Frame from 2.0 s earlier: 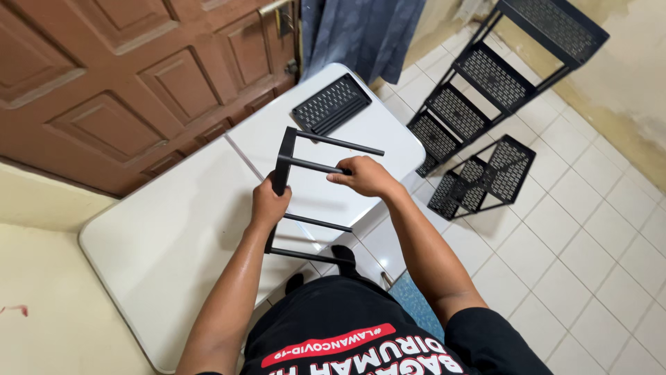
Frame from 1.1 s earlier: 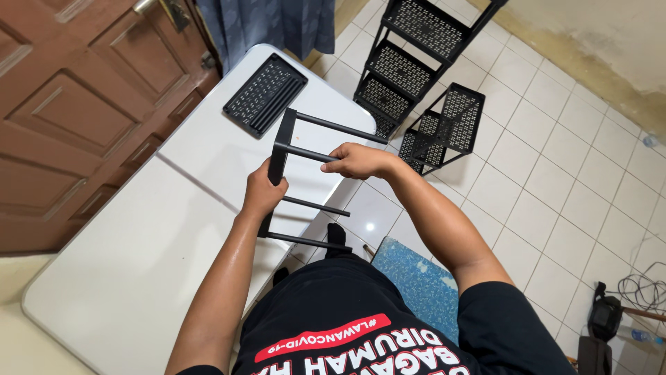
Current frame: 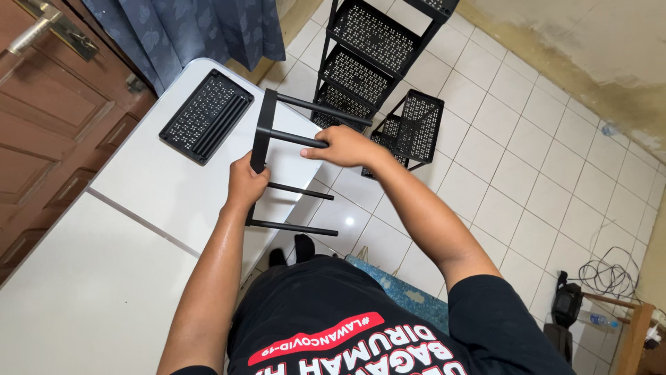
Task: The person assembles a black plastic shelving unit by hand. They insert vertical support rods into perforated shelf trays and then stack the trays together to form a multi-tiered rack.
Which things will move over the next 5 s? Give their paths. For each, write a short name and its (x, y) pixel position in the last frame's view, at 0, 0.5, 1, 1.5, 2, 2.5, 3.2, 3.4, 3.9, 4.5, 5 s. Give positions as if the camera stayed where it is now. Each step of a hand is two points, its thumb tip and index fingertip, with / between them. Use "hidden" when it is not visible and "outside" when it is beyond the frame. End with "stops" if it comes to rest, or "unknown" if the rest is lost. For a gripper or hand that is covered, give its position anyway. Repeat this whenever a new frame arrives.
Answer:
black perforated shelf tray with legs: (261, 149) (257, 137) (254, 129) (257, 127) (273, 111) (294, 109) (298, 99) (294, 89) (290, 94) (262, 119) (253, 133)
black support rod: (317, 144) (313, 143) (305, 142) (308, 142) (329, 126) (349, 119) (357, 106) (354, 97) (347, 102) (315, 133) (306, 139)
black support rod: (324, 109) (326, 109) (324, 106) (326, 106) (342, 89) (359, 87) (362, 65) (357, 53) (352, 57) (304, 74) (288, 83)
black support rod: (295, 227) (277, 217) (267, 211) (269, 211) (287, 193) (308, 193) (322, 181) (324, 170) (318, 167) (309, 155) (305, 158)
left hand: (264, 171)/(267, 166) (258, 160)/(264, 154) (250, 153)/(254, 148) (253, 153)/(261, 141) (269, 137)/(277, 109) (290, 137)/(296, 111) (295, 127)/(301, 117) (293, 120)/(296, 114) (298, 123)/(293, 108) (262, 129)/(264, 132) (257, 143)/(256, 147)
right hand: (302, 155)/(320, 156) (296, 144)/(313, 155) (296, 134)/(309, 162) (294, 140)/(314, 157) (321, 120)/(333, 146) (339, 117)/(353, 135) (348, 101)/(369, 126) (345, 96)/(361, 110) (337, 104)/(356, 117) (304, 140)/(318, 136) (293, 144)/(311, 147)

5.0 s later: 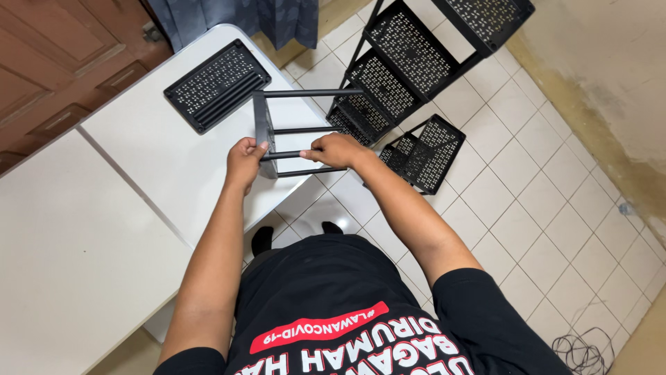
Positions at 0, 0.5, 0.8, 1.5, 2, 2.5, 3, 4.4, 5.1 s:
black perforated shelf tray with legs: (265, 132) (270, 133) (270, 132) (265, 133) (241, 140) (198, 154) (160, 168) (127, 176) (114, 176)
black support rod: (315, 153) (319, 155) (320, 155) (312, 153) (294, 161) (250, 166) (212, 180) (187, 177) (208, 144)
black support rod: (313, 93) (321, 98) (321, 95) (312, 91) (288, 97) (238, 101) (202, 116) (155, 114) (128, 110)
black support rod: (310, 171) (310, 173) (313, 173) (312, 169) (295, 173) (265, 176) (234, 188) (215, 186) (203, 174)
left hand: (266, 143)/(265, 147) (270, 144)/(268, 149) (271, 145)/(268, 149) (265, 146)/(263, 151) (241, 157)/(240, 161) (199, 171)/(197, 174) (158, 185)/(158, 187) (121, 191)/(122, 196) (114, 191)/(114, 194)
right hand: (301, 155)/(318, 162) (305, 163)/(324, 158) (306, 158)/(319, 155) (308, 160)/(321, 153) (289, 162)/(300, 162) (244, 172)/(255, 164) (207, 182)/(228, 182) (197, 175)/(198, 165) (229, 151)/(234, 144)

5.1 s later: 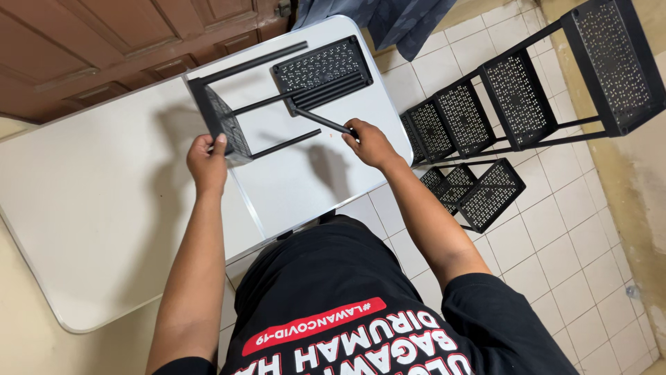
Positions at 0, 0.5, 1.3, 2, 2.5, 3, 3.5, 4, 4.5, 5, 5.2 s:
black perforated shelf tray with legs: (222, 121) (206, 128) (197, 147) (198, 137) stops
black support rod: (326, 123) (336, 122) (335, 126) (332, 134) (337, 106) (340, 89) (334, 68) (331, 71) (329, 67) (337, 68) (337, 68)
black support rod: (254, 64) (223, 60) (211, 78) (209, 70) stops
black support rod: (286, 144) (277, 144) (266, 153) (260, 153) stops
left hand: (223, 136)/(221, 139) (197, 138)/(199, 141) (206, 158)/(200, 159) (277, 145)/(265, 128) (296, 122)/(298, 118) (300, 103)/(300, 100) (302, 85)/(293, 82) (307, 89)/(298, 87) (305, 92)/(296, 86) (307, 91)/(298, 80) (308, 96)/(300, 85)
right hand: (343, 135)/(347, 131) (354, 136)/(355, 130) (351, 141)/(349, 132) (354, 144)/(347, 133) (378, 97)/(397, 77) (371, 76)/(375, 72) (365, 53)/(371, 50) (358, 59)/(370, 53) (356, 67)/(367, 51) (354, 87)/(356, 71) (350, 95)/(351, 77)

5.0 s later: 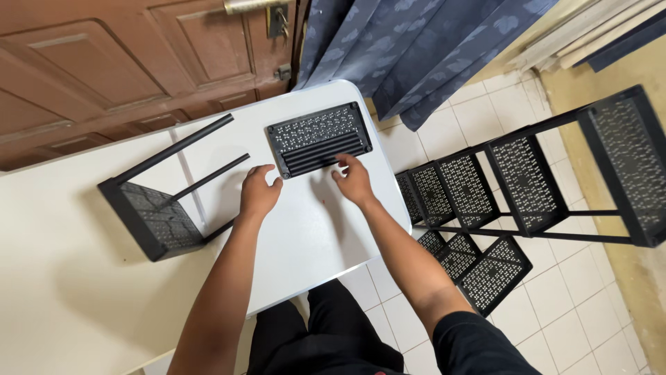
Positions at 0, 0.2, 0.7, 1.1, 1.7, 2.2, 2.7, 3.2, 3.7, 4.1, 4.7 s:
black perforated shelf tray with legs: (153, 217) (153, 217) (154, 219) (160, 206) (183, 212) (190, 221) (192, 226) (196, 225) stops
black support rod: (174, 149) (174, 149) (183, 153) (192, 140) (236, 187) (248, 202) (246, 217) (248, 219) (248, 227) (253, 226) (251, 220)
black support rod: (229, 225) (229, 225) (244, 225) (239, 217) (241, 249) (239, 263) (239, 268) (240, 270) (230, 273) stops
left hand: (279, 178)/(272, 165) (274, 191)/(269, 178) (196, 219)/(189, 205) (163, 224)/(107, 200) (171, 245)/(150, 218) (174, 250)/(160, 223) (177, 259)/(163, 231) (179, 258)/(165, 230) (182, 241)/(172, 226) (185, 241)/(172, 223) (177, 241)/(168, 224)
right hand: (333, 174)/(338, 157) (325, 189)/(327, 169) (294, 224)/(295, 204) (238, 249)/(243, 227) (257, 232)/(271, 207) (258, 228)/(268, 224) (234, 228)/(247, 244) (236, 228)/(258, 248) (230, 236)/(255, 256) (232, 241)/(257, 239) (244, 240)/(263, 235)

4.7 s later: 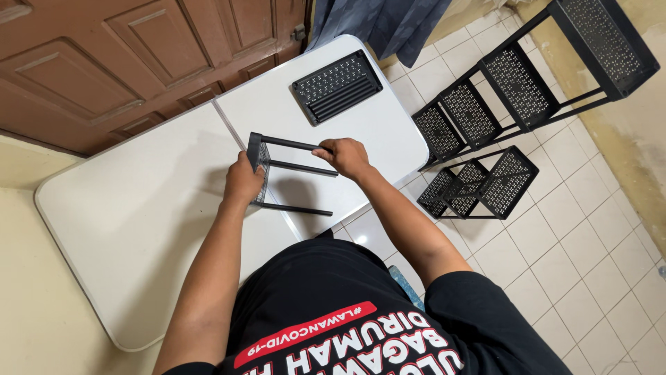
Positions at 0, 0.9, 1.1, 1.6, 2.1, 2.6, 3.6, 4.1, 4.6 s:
black perforated shelf tray with legs: (258, 168) (234, 164) (230, 158) (227, 149) (229, 141) (229, 140) (229, 132) (233, 134) (240, 138)
black perforated tray holding loose rods: (336, 87) (336, 87) (336, 87) (336, 87) (336, 87) (336, 87) (336, 87) (332, 90) (347, 101)
black support rod: (309, 147) (329, 136) (344, 121) (332, 110) (336, 105) (334, 94) (327, 93) (330, 94) (340, 106)
black support rod: (296, 209) (286, 191) (287, 176) (283, 161) (284, 151) (283, 150) (281, 140) (286, 144) (291, 152)
left hand: (260, 168)/(248, 159) (239, 161)/(222, 157) (235, 153)/(219, 154) (231, 142)/(218, 143) (233, 134)/(218, 136) (231, 133)/(217, 135) (232, 127)/(221, 128) (234, 130)/(225, 131) (239, 134)/(231, 133)
right hand: (313, 154)/(323, 153) (341, 156)/(341, 146) (352, 153)/(353, 144) (356, 128)/(354, 121) (339, 116)/(342, 121) (323, 103)/(327, 99) (335, 114)/(345, 117) (339, 122)/(341, 125) (372, 121)/(373, 120)

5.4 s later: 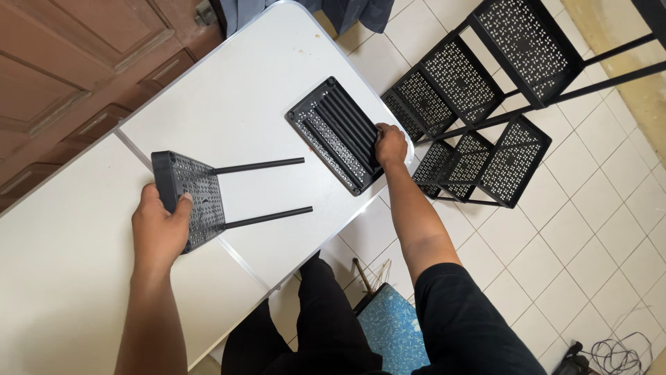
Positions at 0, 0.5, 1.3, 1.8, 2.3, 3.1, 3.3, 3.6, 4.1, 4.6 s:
black perforated shelf tray with legs: (190, 200) (192, 200) (189, 234) (198, 184) (242, 197) (237, 212) (229, 210) (213, 219) (204, 217) (208, 220)
black perforated tray holding loose rods: (338, 135) (343, 135) (353, 178) stops
black support rod: (328, 144) (334, 148) (338, 188) (338, 188) (338, 188) (338, 188) hidden hidden hidden hidden
black support rod: (268, 217) (270, 224) (309, 244) (301, 255) (309, 265) (295, 232) (293, 224) (295, 221) (292, 229) (288, 218)
left hand: (187, 198)/(175, 193) (194, 210)/(181, 196) (163, 228)/(161, 210) (230, 231)/(212, 214) (250, 252)/(245, 243) (242, 251)/(233, 242) (234, 244)/(225, 239) (221, 238)/(212, 230) (212, 236)/(201, 228) (215, 238)/(204, 230)
right hand: (381, 131)/(378, 125) (356, 183)/(363, 167) (285, 259)/(280, 244) (273, 268)/(268, 253) (271, 275)/(271, 259) (280, 234)/(278, 226) (281, 229)/(283, 224) (290, 226)/(306, 236) (283, 230)/(303, 247) (278, 225)/(317, 239)

